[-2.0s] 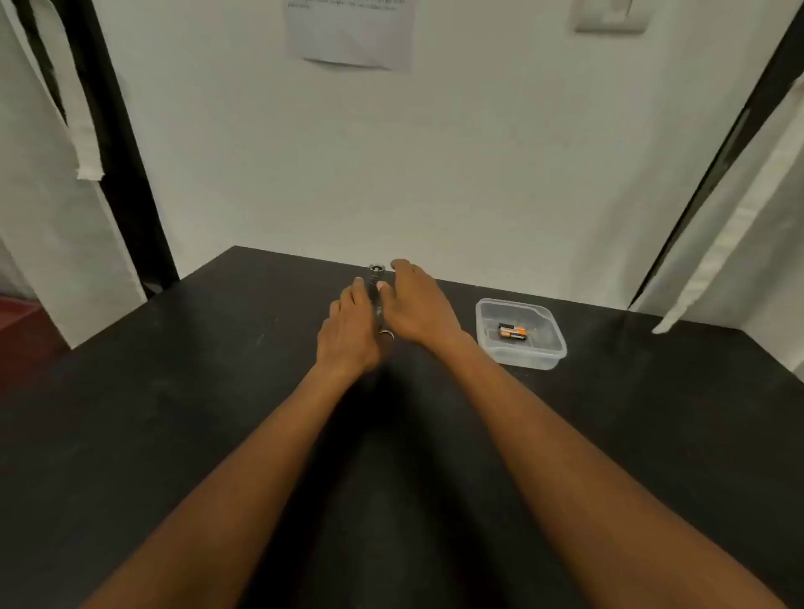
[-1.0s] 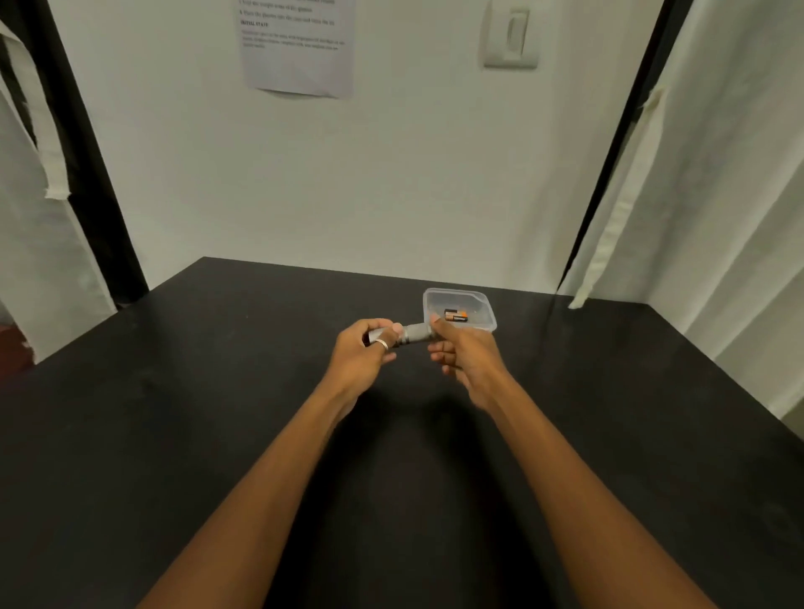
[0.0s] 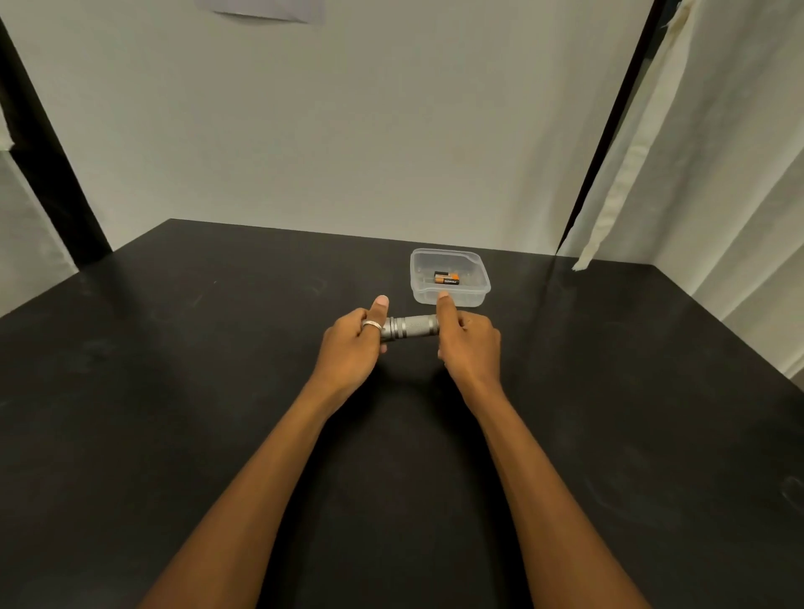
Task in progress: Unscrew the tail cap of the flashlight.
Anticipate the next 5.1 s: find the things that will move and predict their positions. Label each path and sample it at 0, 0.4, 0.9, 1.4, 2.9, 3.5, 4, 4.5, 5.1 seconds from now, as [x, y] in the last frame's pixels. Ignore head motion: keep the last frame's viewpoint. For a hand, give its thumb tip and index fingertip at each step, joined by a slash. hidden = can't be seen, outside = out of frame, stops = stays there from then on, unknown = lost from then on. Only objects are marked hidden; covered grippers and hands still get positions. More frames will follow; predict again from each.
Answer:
silver flashlight body: [401, 328] [396, 320] [389, 319] [391, 314] [384, 314] stops
left hand: [381, 294]/[385, 330] [369, 289]/[371, 325] [360, 298]/[372, 322] [356, 288]/[365, 318] [351, 295]/[363, 317] stops
right hand: [444, 292]/[439, 342] [443, 300]/[440, 337] [432, 286]/[434, 330] [429, 292]/[419, 312] [428, 295]/[421, 311] [422, 308]/[416, 306] [424, 308]/[419, 303] [424, 301]/[417, 314] [422, 317]/[418, 305]

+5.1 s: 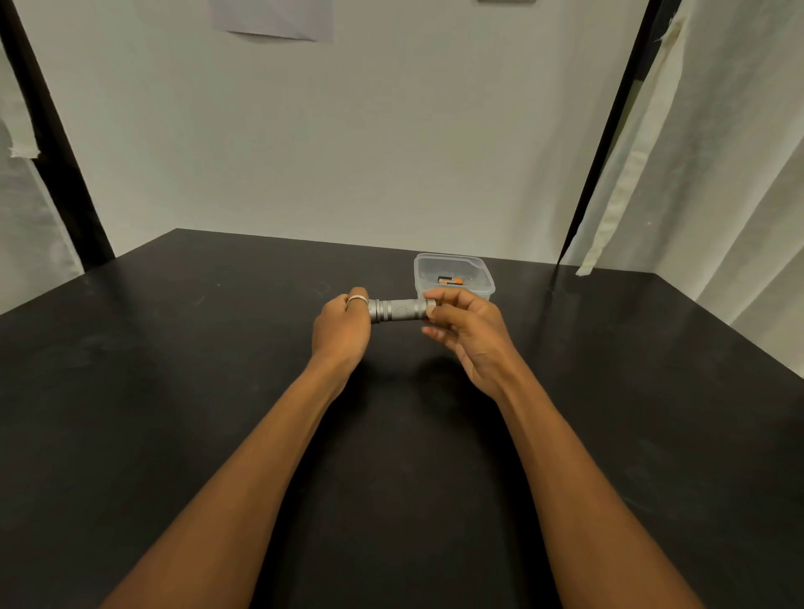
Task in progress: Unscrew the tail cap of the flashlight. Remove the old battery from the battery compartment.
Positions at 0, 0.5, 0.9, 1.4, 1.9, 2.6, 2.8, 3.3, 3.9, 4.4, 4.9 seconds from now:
silver flashlight body: [388, 310] [388, 310] [388, 311] [388, 311] [387, 309] [383, 306] [383, 305] [382, 305] [392, 290] [392, 301] [360, 294]
silver flashlight tail cap: [431, 308] [431, 308] [432, 308] [432, 308] [437, 307] [471, 330] stops
black battery holder: hidden hidden hidden hidden hidden hidden hidden hidden hidden [433, 307] [443, 286]
left hand: [355, 291]/[368, 312] [357, 292]/[371, 313] [356, 292]/[369, 312] [356, 292]/[370, 312] [355, 291]/[367, 310] [351, 291]/[364, 306] [350, 289]/[364, 308] [359, 271]/[364, 303] [397, 292]/[375, 253] [386, 316]/[388, 288] [369, 302]/[349, 297]
right hand: [428, 312]/[424, 300] [430, 307]/[424, 301] [430, 312]/[428, 293] [429, 318]/[423, 299] [435, 311]/[432, 298] [465, 338]/[471, 323] [462, 294]/[462, 287] [414, 310]/[410, 310] [434, 305]/[431, 298] [433, 304]/[428, 300] [459, 287]/[458, 285]

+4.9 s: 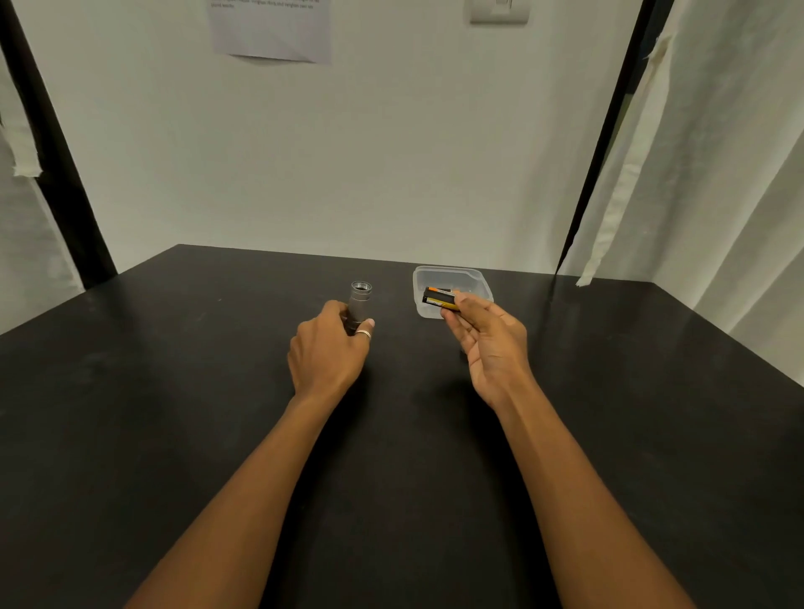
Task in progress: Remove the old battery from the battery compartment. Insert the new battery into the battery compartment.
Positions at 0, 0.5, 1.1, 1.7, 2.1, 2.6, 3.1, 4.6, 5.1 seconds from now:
black battery holder: [441, 299] [442, 299] [428, 327] [409, 315] [411, 315] [413, 317] [413, 320] [404, 320] [410, 324]
yellow battery: [441, 304] [442, 304] [428, 326] [413, 314] [416, 318] [423, 314] [493, 345] hidden hidden
left hand: [368, 316]/[348, 311] [376, 298]/[340, 275] [422, 321]/[435, 330] [408, 318]/[416, 320] [405, 321]/[414, 323] [411, 321]/[418, 325] [411, 321]/[415, 325] [394, 318]/[415, 326] [403, 317]/[422, 333]
right hand: [457, 300]/[456, 298] [457, 298]/[457, 294] [432, 302]/[434, 311] [406, 337]/[421, 307] [405, 338]/[426, 310] [426, 309]/[436, 303] [497, 329]/[493, 322] [411, 330]/[416, 297] [407, 332]/[417, 312]

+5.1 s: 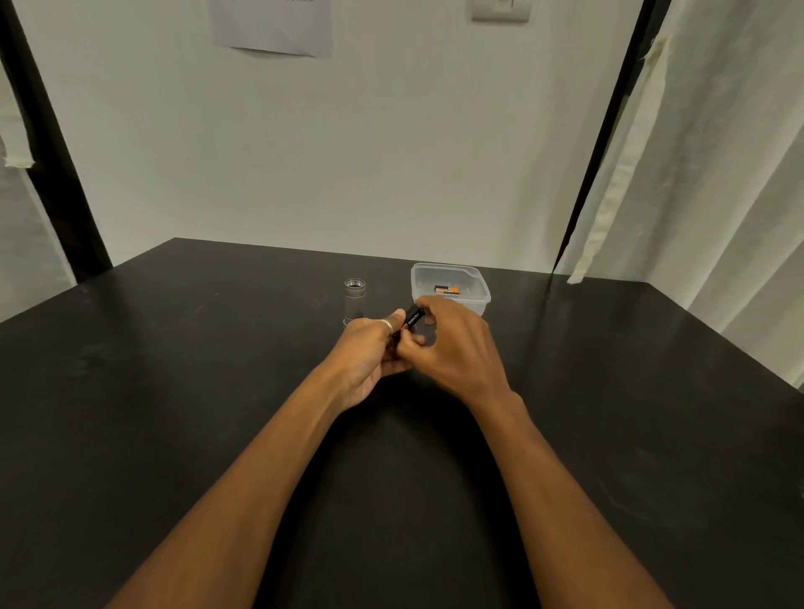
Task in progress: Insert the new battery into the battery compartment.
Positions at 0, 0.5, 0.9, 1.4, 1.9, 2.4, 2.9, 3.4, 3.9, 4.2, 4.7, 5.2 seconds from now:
black and copper battery: [412, 318] [405, 324] [477, 303] [488, 343] stops
silver and orange battery: hidden hidden [404, 319] [407, 314] [408, 317] [413, 309] [411, 316] [410, 321] [414, 322] [416, 325] [405, 325] [509, 317]
right hand: [405, 328]/[416, 308] [400, 332]/[399, 314] [491, 283]/[476, 291] [489, 322]/[489, 346] [509, 313]/[502, 348] [414, 322]/[427, 292] [405, 336]/[420, 302] [406, 334]/[418, 307] [407, 333]/[420, 311] [411, 336]/[428, 311] [404, 332]/[399, 313] [526, 295]/[512, 310]

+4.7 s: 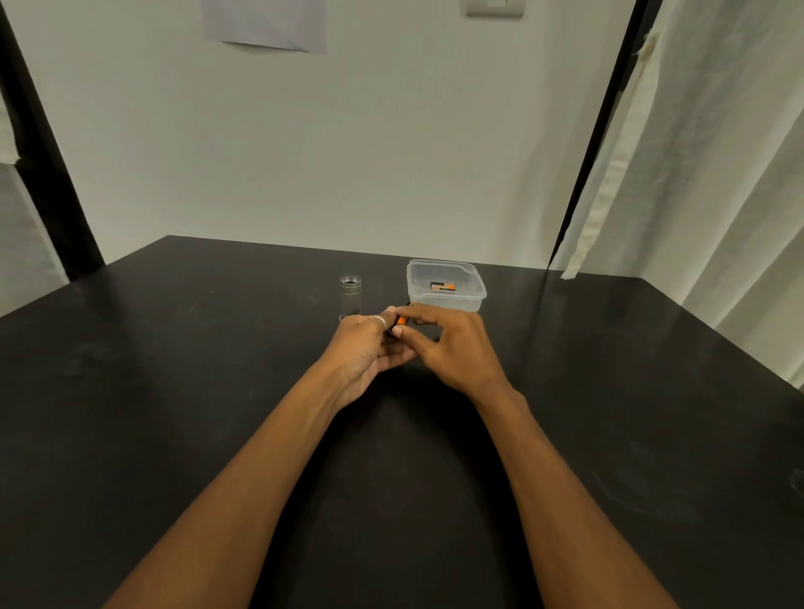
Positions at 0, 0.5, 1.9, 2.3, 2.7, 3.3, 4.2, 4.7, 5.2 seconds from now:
black battery holder: [394, 328] [404, 321] [408, 319] [407, 318] [406, 317] [405, 315] [399, 327] [413, 311] [414, 311]
silver and orange battery: [401, 321] [505, 313] hidden [491, 342] stops
black and copper battery: [442, 290] [442, 290] [442, 290] [442, 290] [439, 291] [435, 252] [404, 312] [415, 307] [416, 305]
right hand: [400, 329]/[395, 309] [522, 291]/[508, 305] [493, 300]/[486, 318] [465, 277]/[455, 279] [442, 290]/[442, 289] [440, 251]/[438, 238] [410, 320]/[410, 318] [402, 327]/[422, 296] [413, 318]/[419, 299]

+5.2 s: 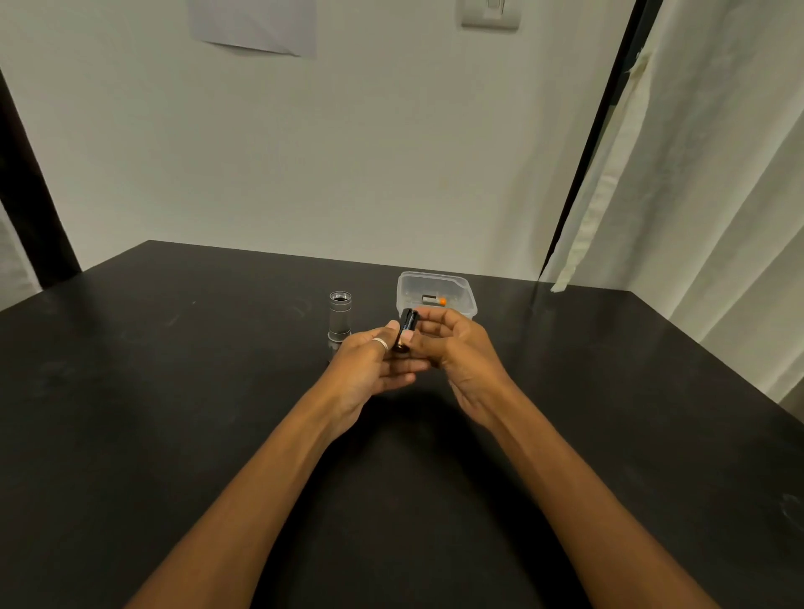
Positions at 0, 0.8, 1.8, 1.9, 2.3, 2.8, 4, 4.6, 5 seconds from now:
silver and orange battery: [435, 300] [435, 300] [429, 300] [428, 301] [430, 262] [426, 315] [413, 324] [400, 327] [403, 325]
right hand: [405, 337]/[411, 316] [425, 320]/[420, 316] [436, 301]/[438, 296] [435, 299]/[437, 295] [431, 271]/[425, 260] [428, 305]/[429, 286] [417, 318]/[424, 297] [393, 334]/[399, 326] [392, 337]/[415, 302]

